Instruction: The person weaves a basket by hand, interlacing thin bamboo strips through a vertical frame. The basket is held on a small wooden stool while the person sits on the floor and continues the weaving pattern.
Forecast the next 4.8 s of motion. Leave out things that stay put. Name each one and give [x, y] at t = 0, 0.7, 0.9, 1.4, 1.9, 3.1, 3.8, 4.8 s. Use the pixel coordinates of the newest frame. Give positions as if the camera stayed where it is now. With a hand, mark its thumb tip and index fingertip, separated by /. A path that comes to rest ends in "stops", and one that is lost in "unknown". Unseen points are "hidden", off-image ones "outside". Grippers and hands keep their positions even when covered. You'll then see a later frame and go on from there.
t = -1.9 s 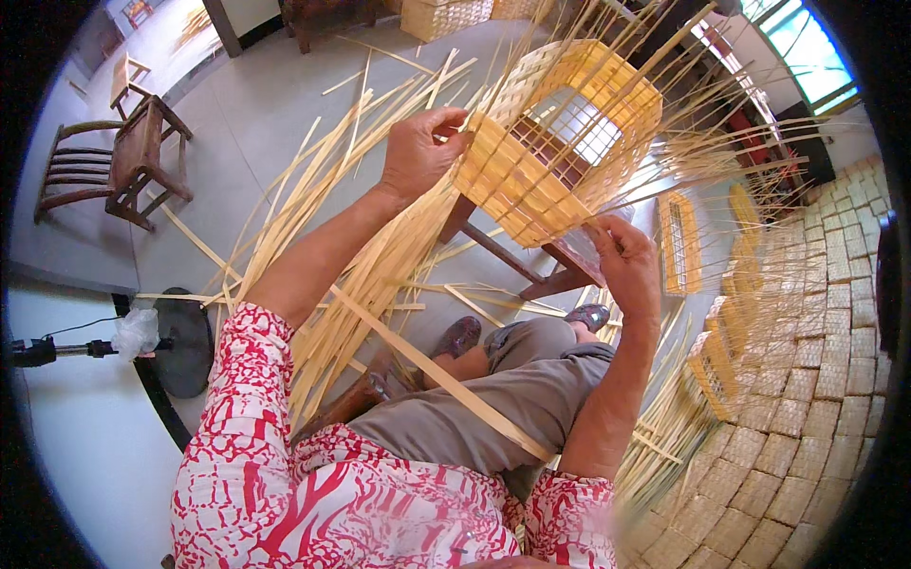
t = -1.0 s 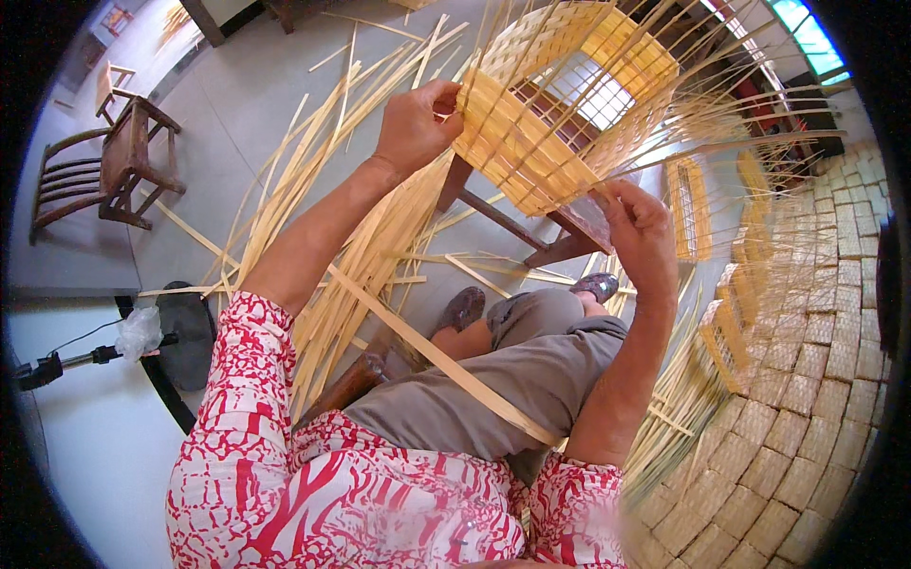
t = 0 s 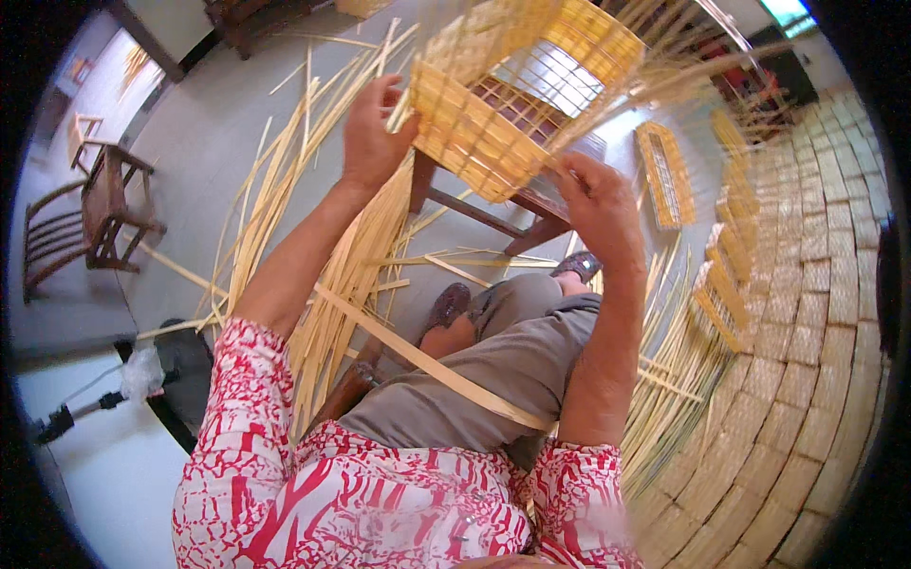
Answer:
partly woven bamboo basket with upright stakes: [524, 88] [531, 105] [531, 116] [522, 174] [522, 157] [567, 111] [567, 107] [556, 89]
flat bamboo weaving strip: [487, 114] [545, 165] [544, 177] [528, 190] [511, 169] [533, 133] [512, 139] [535, 114]
left hand: [416, 111]/[401, 79] [524, 165]/[533, 158] [525, 180]/[530, 171] [508, 190]/[522, 173] [490, 170]/[508, 153] [477, 134]/[474, 127] [486, 138]/[481, 131] [485, 127]/[504, 114]
right hand: [559, 170]/[559, 172] [560, 183]/[556, 174] [559, 185]/[564, 182] [538, 188]/[549, 183] [526, 172]/[543, 171] [553, 152]/[563, 142] [532, 126]/[527, 119] [583, 107]/[583, 102]

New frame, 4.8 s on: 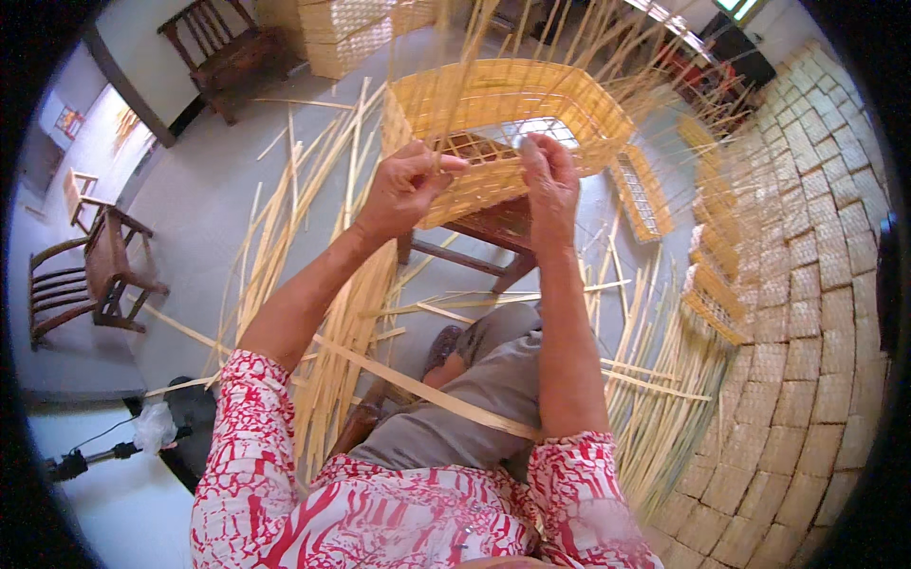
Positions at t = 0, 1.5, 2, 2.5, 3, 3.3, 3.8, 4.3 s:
partly woven bamboo basket with upright stakes: [501, 135] [489, 146] [478, 141] [475, 143] [481, 145] [479, 141] [488, 160] [488, 160]
long flat bamboo strip: [424, 391] [424, 391] [424, 391] [424, 391] [424, 391] [424, 391] [424, 391] [449, 362]
flat bamboo weaving strip: [487, 161] [468, 162] [486, 162] [476, 164] [476, 175] [478, 171] hidden hidden
left hand: [446, 179]/[460, 165] [378, 162]/[374, 134] [447, 139]/[430, 125] [431, 127]/[431, 120] [408, 154]/[420, 111] [405, 149]/[414, 111] [364, 311]/[373, 304] [379, 358]/[368, 351]
right hand: [526, 146]/[528, 141] [551, 175]/[556, 158] [530, 173]/[538, 162] [531, 168]/[526, 169] [538, 184]/[532, 185] [534, 181]/[527, 185] [564, 228]/[566, 202] [521, 396]/[520, 368]

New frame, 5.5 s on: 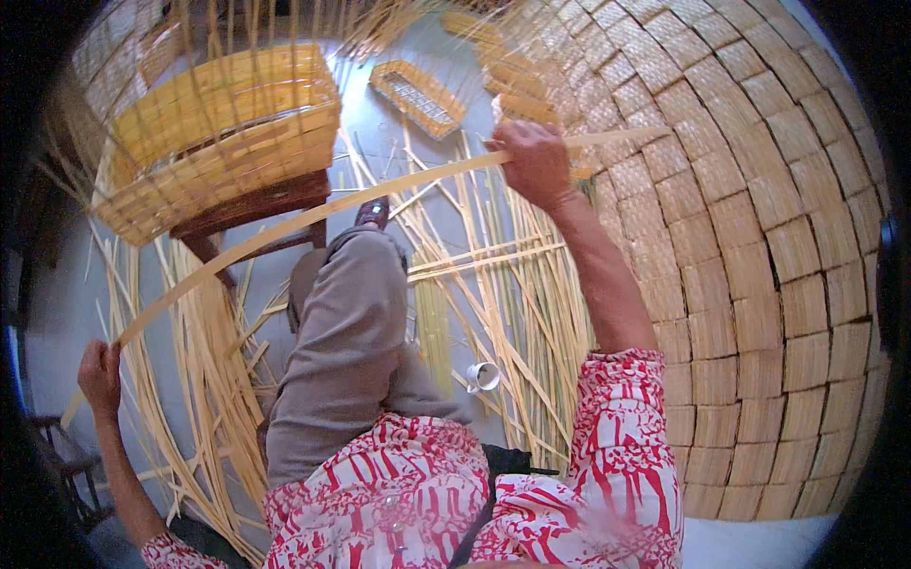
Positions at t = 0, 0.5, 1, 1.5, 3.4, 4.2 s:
partly woven bamboo basket with upright stakes: [221, 139] [221, 139] [221, 139] [221, 139] [211, 138] [186, 150]
long flat bamboo strip: [335, 208] [355, 176] [364, 192] [368, 197] [446, 118] [357, 145]
left hand: [108, 342]/[103, 358] [103, 337]/[100, 352] [303, 215]/[305, 206] [248, 180]/[229, 148] [263, 108]/[267, 109] [260, 112]/[280, 92]
right hand: [489, 147]/[499, 142] [478, 131]/[489, 116] [406, 169]/[405, 147] [449, 199]/[449, 200] [330, 117]/[327, 116] [410, 137]/[400, 134]

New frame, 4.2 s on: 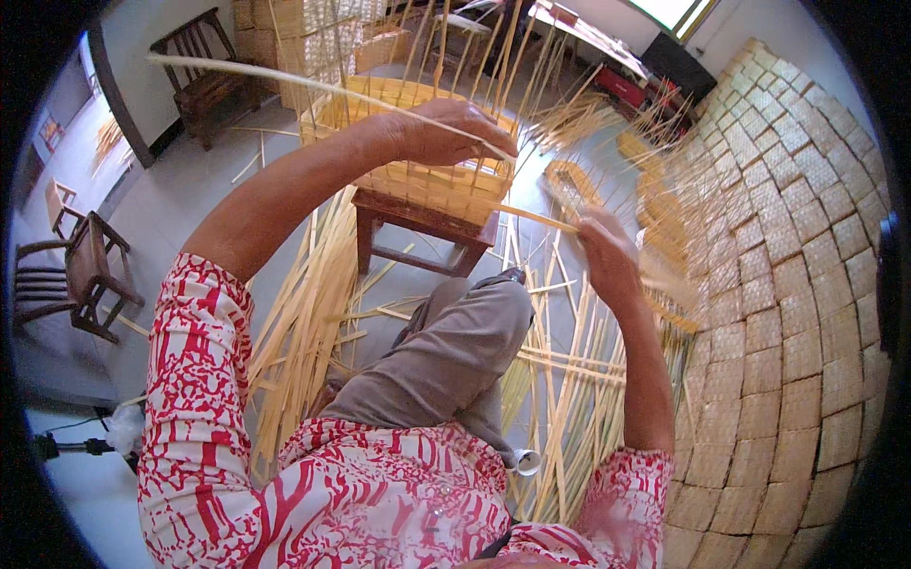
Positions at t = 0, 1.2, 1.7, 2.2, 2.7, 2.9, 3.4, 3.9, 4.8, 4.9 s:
partly woven bamboo basket with upright stakes: [413, 145] [426, 150] [433, 154] [430, 163] [436, 161] [427, 151] [423, 153] [423, 140] [404, 139] [410, 136]
long flat bamboo strip: [548, 222] [521, 188] [523, 193] [510, 195] [509, 195] [498, 191] [484, 193] [500, 178] [574, 225] [576, 224]
left hand: [497, 157]/[515, 152] [400, 111]/[400, 97] [403, 134]/[403, 127] [401, 140]/[401, 136] [400, 142]/[401, 137] [391, 144]/[391, 139] [378, 134]/[379, 123] [463, 175]/[472, 160] [473, 178]/[478, 172] [472, 181]/[473, 176]
right hand: [588, 236]/[581, 230] [548, 204]/[546, 203] [554, 212]/[552, 212] [518, 196]/[523, 200] [520, 196]/[526, 199] [505, 192]/[513, 197] [499, 196]/[502, 203] [506, 187]/[513, 194] [494, 198]/[490, 186] [496, 200]/[490, 188]

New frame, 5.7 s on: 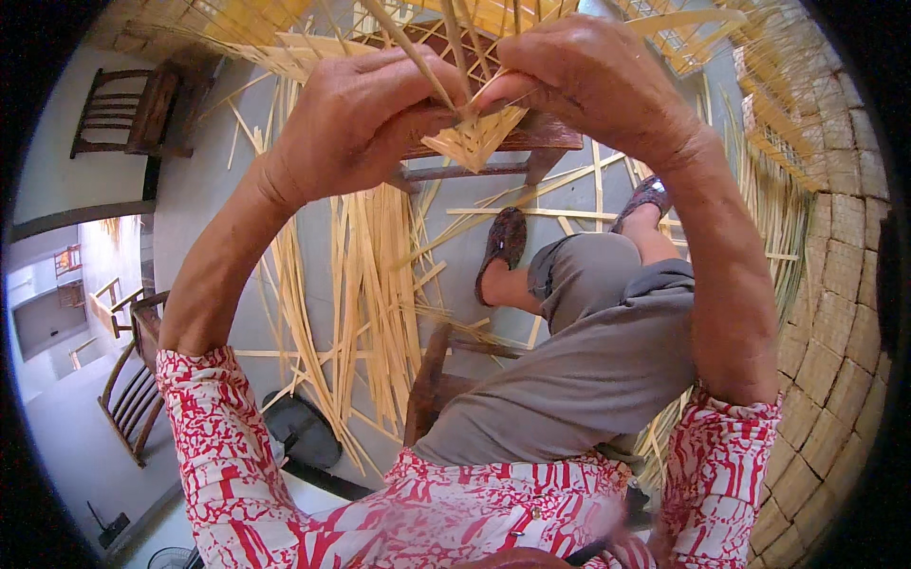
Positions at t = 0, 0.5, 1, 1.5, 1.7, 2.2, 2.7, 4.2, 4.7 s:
partly woven bamboo basket with upright stakes: [427, 43] [454, 78] outside outside outside outside outside outside [375, 7]
long flat bamboo strip: [662, 21] [477, 86] outside [612, 15] [617, 54] [668, 90] [701, 76] outside [482, 19]
left hand: [443, 119]/[456, 97] [434, 119]/[442, 77] [396, 63]/[390, 62] [402, 54]/[393, 51] [401, 50]/[389, 50] [405, 42]/[390, 41] [393, 44]/[382, 40] [353, 63]/[347, 64] [353, 71]/[306, 48]
right hand: [491, 109]/[525, 86] [477, 112]/[540, 87] [487, 5]/outside outside outside outside outside outside [500, 23]/[498, 23]

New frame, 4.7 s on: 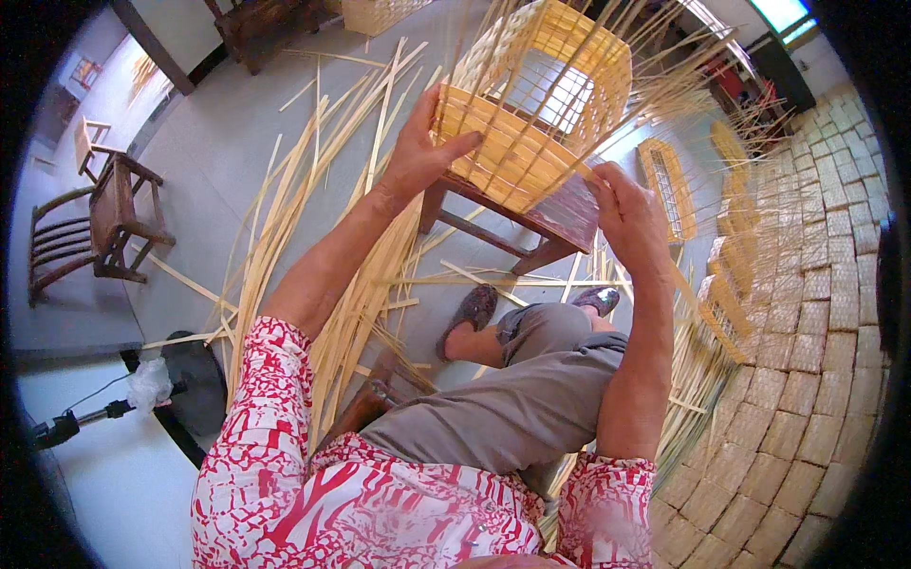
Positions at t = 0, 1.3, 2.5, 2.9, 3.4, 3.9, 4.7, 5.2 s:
partly woven bamboo basket with upright stakes: [530, 107] [552, 118] [546, 192] [547, 157] [582, 124] [587, 118] stops
long flat bamboo strip: [587, 171] [672, 270] [561, 187] [671, 196] [651, 168] [667, 252] [636, 289] [613, 157]
left hand: [480, 140]/[453, 86] [547, 182]/[553, 174] [551, 200]/[567, 160] [524, 179]/[528, 161] [538, 157]/[538, 152] [554, 164]/[548, 154] [554, 159]/[549, 152] [548, 154]/[545, 150]
right hand: [597, 183]/[593, 178] [573, 201]/[570, 190] [553, 199]/[585, 205] [550, 174]/[576, 176] [609, 184]/[603, 174] [649, 157]/[630, 137] [664, 162]/[661, 152] [684, 179]/[656, 171]

